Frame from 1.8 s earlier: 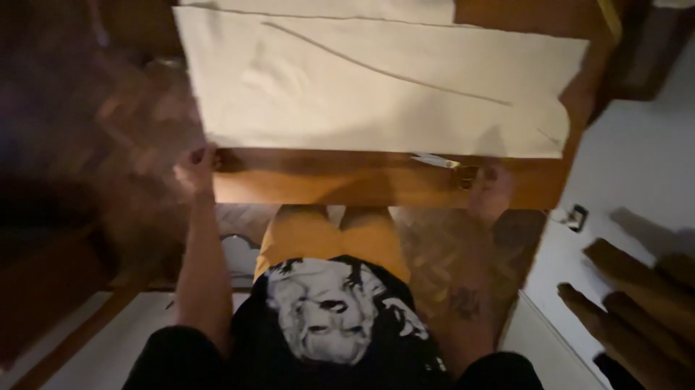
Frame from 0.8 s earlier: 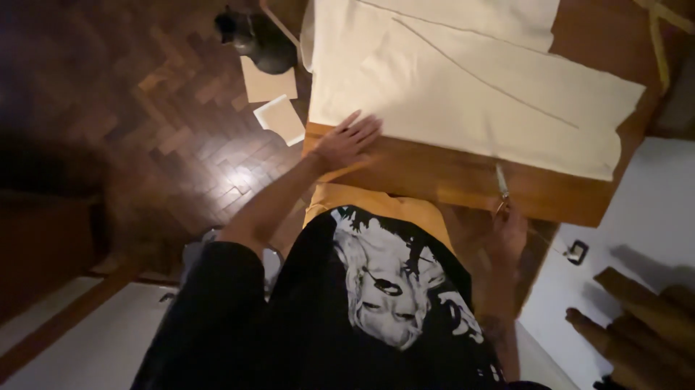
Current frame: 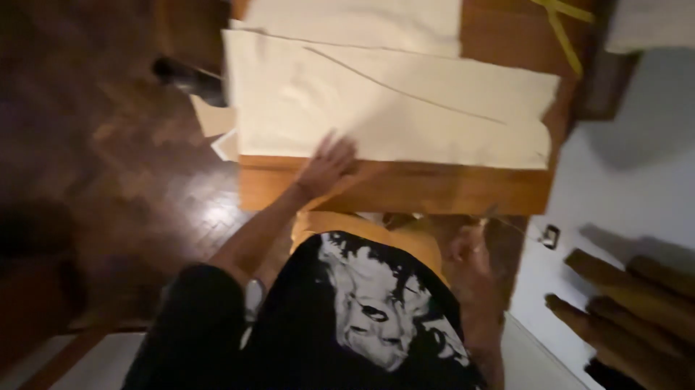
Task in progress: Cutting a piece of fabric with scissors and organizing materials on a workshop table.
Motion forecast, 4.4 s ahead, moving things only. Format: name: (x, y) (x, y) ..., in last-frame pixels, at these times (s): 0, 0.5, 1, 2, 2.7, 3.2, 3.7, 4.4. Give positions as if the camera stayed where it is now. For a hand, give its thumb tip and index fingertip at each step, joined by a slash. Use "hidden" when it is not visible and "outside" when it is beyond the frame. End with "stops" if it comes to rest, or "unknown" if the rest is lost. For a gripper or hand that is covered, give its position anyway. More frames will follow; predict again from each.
gold-handled scissors: (483, 222) (494, 203) (496, 200) (502, 188) (506, 176) (509, 170) (511, 168) (511, 152)
left hand: (354, 180)/(358, 153) (480, 185)/(493, 168) (497, 178)/(507, 167) (502, 177)/(508, 167) (505, 178)/(509, 166) (500, 178)/(505, 164) (495, 180)/(500, 167) (494, 174)/(500, 162)
right hand: (472, 231)/(454, 238) (498, 213)/(484, 222) (500, 207)/(485, 223) (503, 196)/(493, 209) (508, 183)/(499, 199) (510, 177)/(504, 194) (508, 171)/(506, 188) (509, 158)/(501, 173)

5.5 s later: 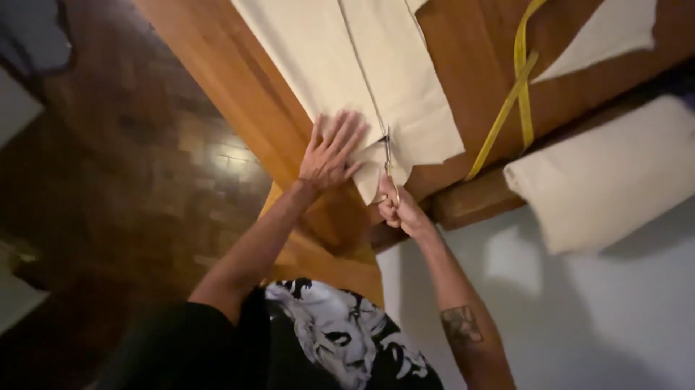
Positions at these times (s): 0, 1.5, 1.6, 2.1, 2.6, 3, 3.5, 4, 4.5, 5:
gold-handled scissors: (389, 166) (394, 151) (391, 145) (389, 142) (389, 135) (394, 144) (388, 139) (388, 135) (388, 135) (386, 128)
left hand: (363, 167)/(366, 128) (373, 162)/(362, 118) (372, 161)/(362, 118) (373, 162)/(363, 119) (372, 162)/(362, 121) (329, 94)/(296, 53) (349, 114)/(326, 73) (375, 154)/(366, 120) (398, 186)/(405, 162) (406, 184)/(401, 160)
right hand: (388, 176)/(389, 199) (388, 168)/(396, 179) (388, 164)/(396, 176) (385, 157)/(394, 171) (388, 155)/(393, 166) (391, 154)/(397, 169) (388, 149)/(394, 168) (387, 149)/(392, 166) (391, 145)/(393, 167) (387, 142)/(394, 159)

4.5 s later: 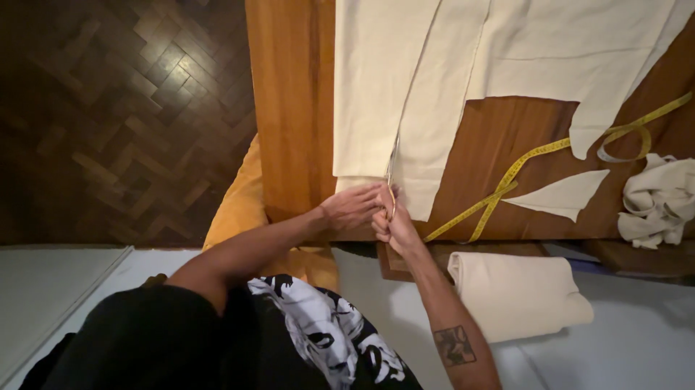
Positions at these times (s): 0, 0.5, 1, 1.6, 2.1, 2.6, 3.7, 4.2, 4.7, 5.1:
gold-handled scissors: (390, 178) (390, 170) (393, 158) (396, 147) (399, 153) (401, 144) (408, 112) (410, 108) (416, 100) (418, 94)
left hand: (365, 219)/(382, 202) (374, 222)/(380, 199) (375, 225)/(376, 204) (378, 225)/(385, 198) (363, 210)/(390, 184) (366, 202)/(397, 165) (364, 200)/(396, 168) (365, 208)/(396, 177) (365, 214)/(397, 181) (363, 216)/(401, 181)
right hand: (388, 188)/(376, 205) (385, 182)/(381, 199) (389, 169)/(383, 192) (395, 157)/(388, 179) (398, 160)/(388, 179) (395, 155)/(389, 171) (402, 125)/(399, 146) (407, 117)/(398, 141) (413, 108)/(402, 134) (412, 104)/(404, 128)

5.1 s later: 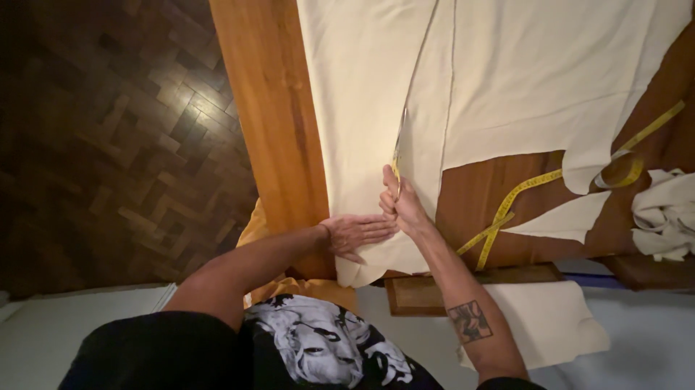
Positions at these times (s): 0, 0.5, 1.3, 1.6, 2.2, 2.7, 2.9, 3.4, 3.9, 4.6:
gold-handled scissors: (396, 157) (397, 148) (402, 130) (402, 123) (404, 111) (405, 100) (408, 94) (412, 84) (413, 80) (422, 56)
left hand: (362, 266)/(394, 232) (361, 266)/(393, 232) (362, 265)/(393, 231) (362, 266)/(392, 232) (362, 264)/(392, 232) (366, 243)/(393, 235) (363, 249)/(392, 234) (361, 263)/(393, 233) stops
right hand: (390, 168)/(387, 188) (389, 159)/(386, 177) (393, 140)/(395, 162) (395, 133)/(390, 153) (394, 121)/(395, 144) (399, 111)/(393, 133) (403, 101)/(395, 127) (404, 91)/(399, 117) (404, 86)/(404, 112) (415, 64)/(413, 96)

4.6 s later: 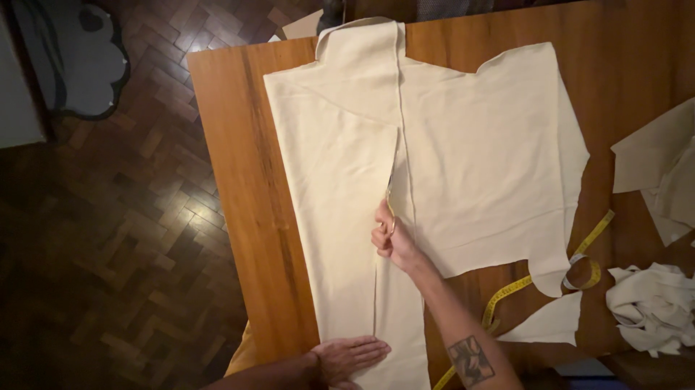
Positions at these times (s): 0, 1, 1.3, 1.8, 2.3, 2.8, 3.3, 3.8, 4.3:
gold-handled scissors: (388, 195) (391, 174) (391, 172) (393, 161) (394, 153) (394, 144) (385, 175) (304, 311) (209, 207)
left hand: outside/(385, 351) (356, 388)/(385, 352) (355, 388)/(385, 352) (357, 367)/(385, 352) (360, 364)/(383, 353) (361, 362)/(383, 352) (363, 365)/(383, 358) (232, 301)/(239, 289) (241, 59)/(243, 67)
right hand: (383, 202)/(385, 226) (387, 181)/(389, 207) (386, 179)/(388, 202) (386, 169)/(390, 191) (388, 157)/(393, 182) (388, 150)/(393, 176) (385, 174)/(381, 203) (299, 321)/(271, 332) (180, 211)/(169, 217)

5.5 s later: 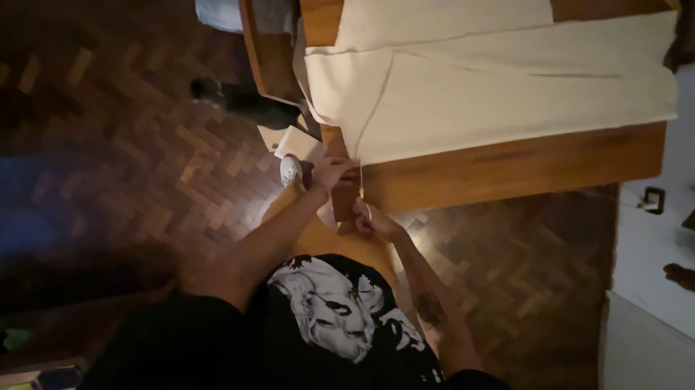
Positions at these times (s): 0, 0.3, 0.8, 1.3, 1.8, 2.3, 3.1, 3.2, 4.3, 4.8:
gold-handled scissors: (362, 192) (362, 188) (362, 185) (359, 182) (356, 179) (352, 172) (349, 161) (351, 158) (353, 145) (353, 143)
left hand: (354, 162)/(352, 163) (355, 160)/(348, 156) (354, 160)/(346, 153) (353, 161)/(341, 149) (350, 162)/(339, 149) (348, 162)/(337, 148) (344, 161)/(334, 147) (342, 163)/(332, 148) (339, 164)/(329, 147) (335, 163)/(329, 150)
right hand: (358, 200)/(357, 216) (357, 197)/(356, 214) (358, 194)/(355, 210) (353, 190)/(351, 205) (350, 187)/(350, 202) (346, 179)/(341, 196) (344, 166)/(338, 183) (347, 163)/(340, 183) (347, 143)/(339, 161) (347, 141)/(338, 154)

